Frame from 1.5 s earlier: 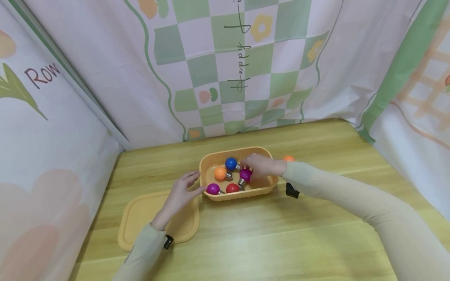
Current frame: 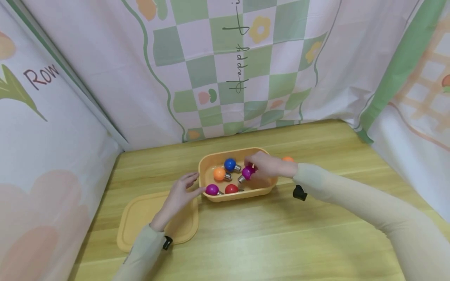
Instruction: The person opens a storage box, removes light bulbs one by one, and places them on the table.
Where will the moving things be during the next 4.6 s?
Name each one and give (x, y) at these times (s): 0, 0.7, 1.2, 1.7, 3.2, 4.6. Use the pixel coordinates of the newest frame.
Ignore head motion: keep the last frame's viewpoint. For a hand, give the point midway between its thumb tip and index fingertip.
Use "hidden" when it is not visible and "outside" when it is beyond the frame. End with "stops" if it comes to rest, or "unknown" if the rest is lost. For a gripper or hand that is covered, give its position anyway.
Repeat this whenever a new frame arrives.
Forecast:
purple light bulb: (247, 173) (258, 162) (266, 155) (278, 150) (308, 155) (306, 162)
right hand: (258, 174) (268, 164) (277, 156) (290, 153) (319, 156) (317, 163)

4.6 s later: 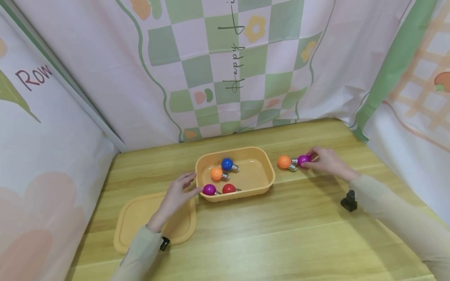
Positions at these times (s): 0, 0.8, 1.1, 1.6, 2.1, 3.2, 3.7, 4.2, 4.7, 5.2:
right hand: (313, 161) (314, 161) (315, 160) (313, 154) (294, 154) (255, 154) (244, 157) (238, 164) stops

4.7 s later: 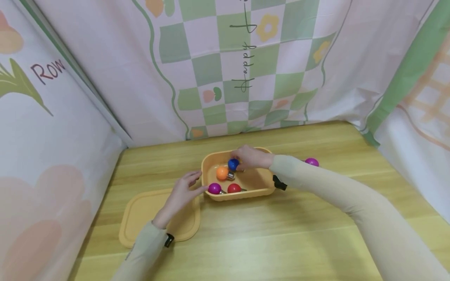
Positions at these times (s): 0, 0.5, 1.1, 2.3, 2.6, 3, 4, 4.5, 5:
blue light bulb: (234, 165) (236, 166) (238, 168) (257, 153) (266, 147) (283, 146) (309, 145) (315, 147) (317, 152)
right hand: (244, 166) (244, 167) (246, 170) (266, 153) (275, 149) (291, 146) (318, 145) (324, 147) (326, 151)

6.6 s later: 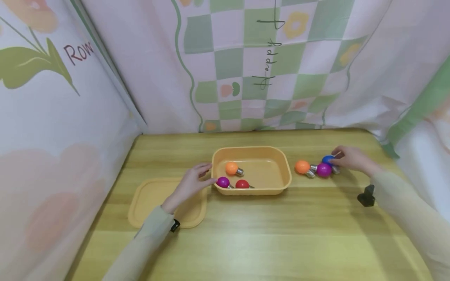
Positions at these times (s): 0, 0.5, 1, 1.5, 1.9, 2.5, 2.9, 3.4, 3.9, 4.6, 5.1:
right hand: (340, 158) (341, 157) (338, 151) (336, 151) (331, 149) (310, 150) (287, 159) (261, 172) (252, 178) (249, 184) (250, 182)

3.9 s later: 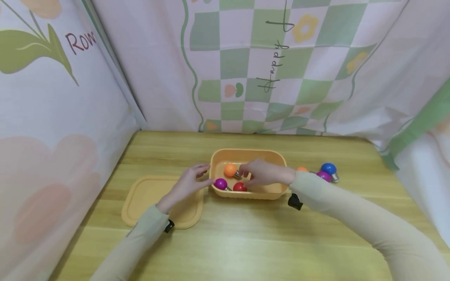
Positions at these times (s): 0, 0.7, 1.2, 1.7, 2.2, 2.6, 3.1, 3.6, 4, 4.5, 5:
red light bulb: (240, 187) (239, 186) (242, 185) (251, 176) (266, 167) (280, 162) (306, 156) (331, 156) (341, 160) (348, 168) (348, 172)
right hand: (252, 181) (249, 187) (250, 185) (259, 177) (275, 169) (288, 164) (313, 157) (339, 155) (350, 159) (358, 167) (359, 172)

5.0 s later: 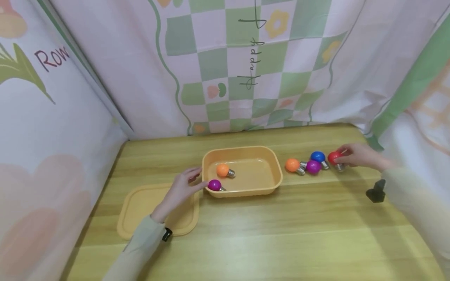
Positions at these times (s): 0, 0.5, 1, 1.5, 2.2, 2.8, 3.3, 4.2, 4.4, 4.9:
right hand: (345, 158) (345, 159) (344, 158) (344, 158) (344, 157) (346, 156) (348, 153) (322, 145) (310, 146) (279, 151)

